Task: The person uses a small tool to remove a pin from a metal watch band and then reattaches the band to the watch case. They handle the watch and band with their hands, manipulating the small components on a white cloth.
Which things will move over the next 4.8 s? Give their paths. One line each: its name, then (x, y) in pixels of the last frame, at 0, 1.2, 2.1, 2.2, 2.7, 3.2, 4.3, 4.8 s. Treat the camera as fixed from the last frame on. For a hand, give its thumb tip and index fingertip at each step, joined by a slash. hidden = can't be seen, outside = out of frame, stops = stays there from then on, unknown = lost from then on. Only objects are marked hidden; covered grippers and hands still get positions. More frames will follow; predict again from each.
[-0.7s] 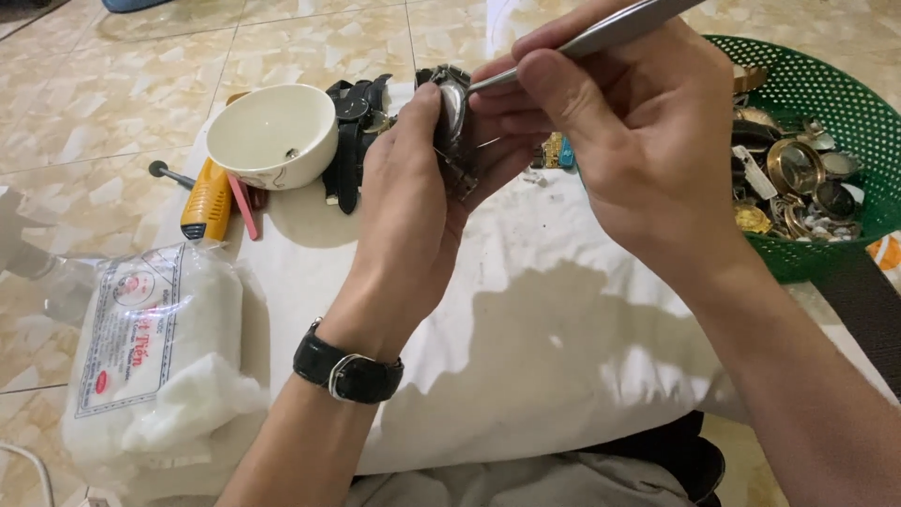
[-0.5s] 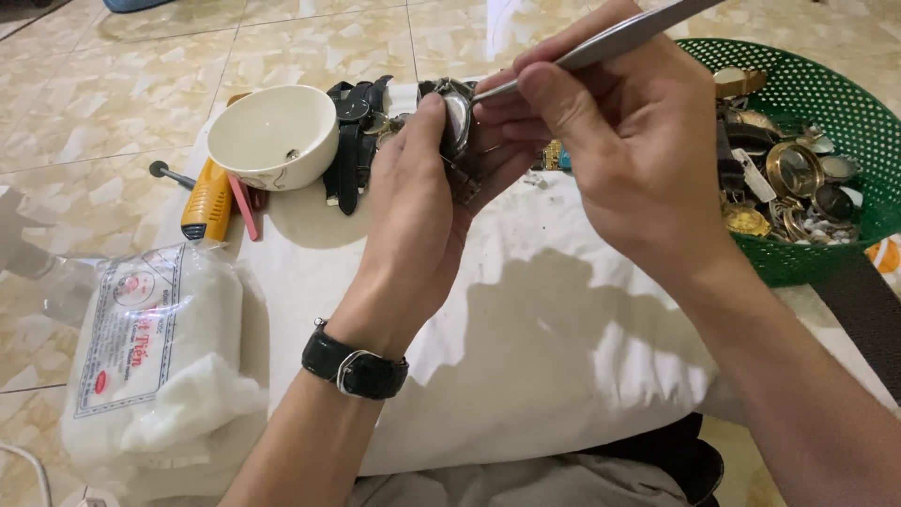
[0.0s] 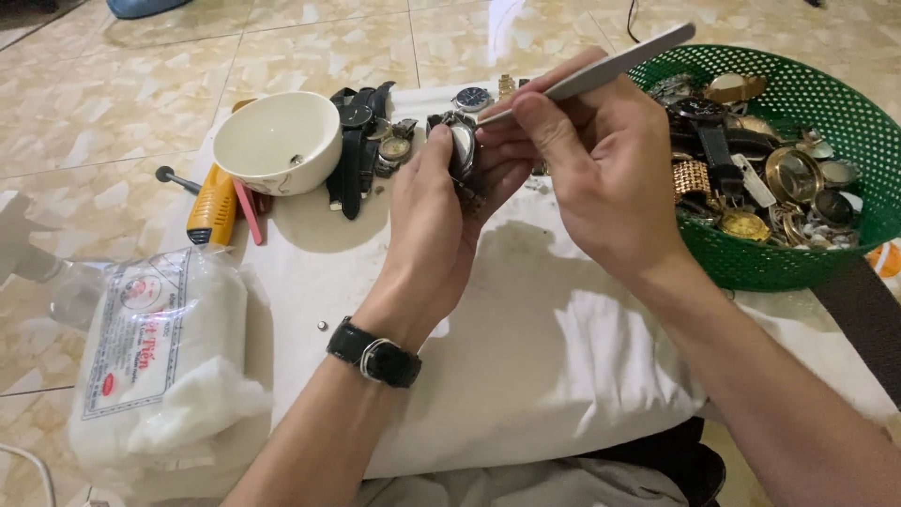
long metal tweezers: (586, 77) (573, 94) (566, 103) (567, 102) (561, 116) (564, 107) (553, 122) (567, 104)
left hand: (442, 127)/(493, 138) (441, 137)/(486, 148) (441, 145)/(494, 142) (436, 143)/(499, 140) (437, 150)/(484, 155) (438, 147)/(483, 153) (436, 149)/(471, 167) (438, 149)/(493, 152)
right hand: (515, 105)/(519, 100) (511, 119)/(513, 114) (501, 129)/(503, 122) (503, 126)/(505, 120) (496, 145)/(498, 132) (503, 133)/(504, 125) (493, 153)/(492, 140) (508, 128)/(505, 120)

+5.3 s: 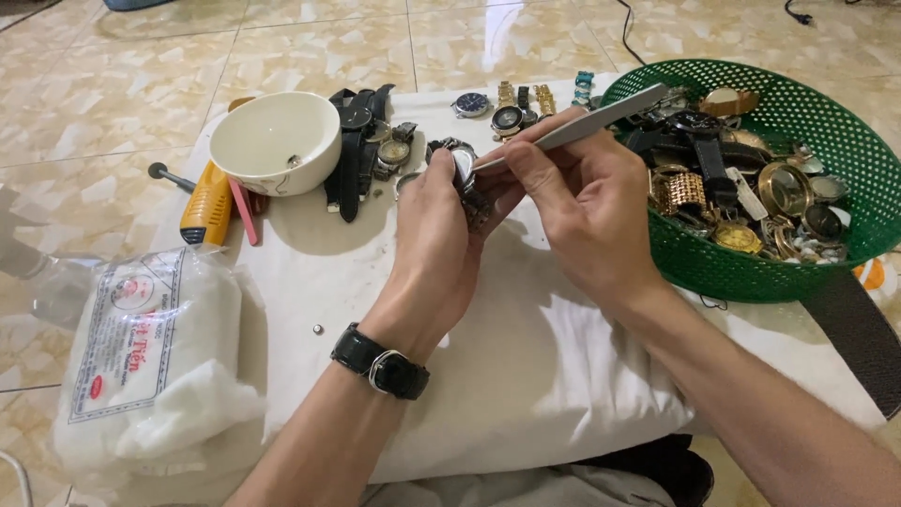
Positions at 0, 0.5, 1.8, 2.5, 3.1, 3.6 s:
long metal tweezers: (570, 130) (560, 137) (571, 132) (593, 110) (565, 185) (545, 209)
left hand: (445, 156)/(484, 170) (441, 154)/(480, 175) (446, 155)/(482, 167) (448, 153)/(500, 157) (435, 153)/(478, 167) (428, 154)/(468, 170)
right hand: (508, 152)/(510, 146) (499, 161)/(498, 153) (511, 155)/(506, 149) (530, 127)/(531, 116) (492, 195)/(517, 183) (482, 199)/(501, 198)

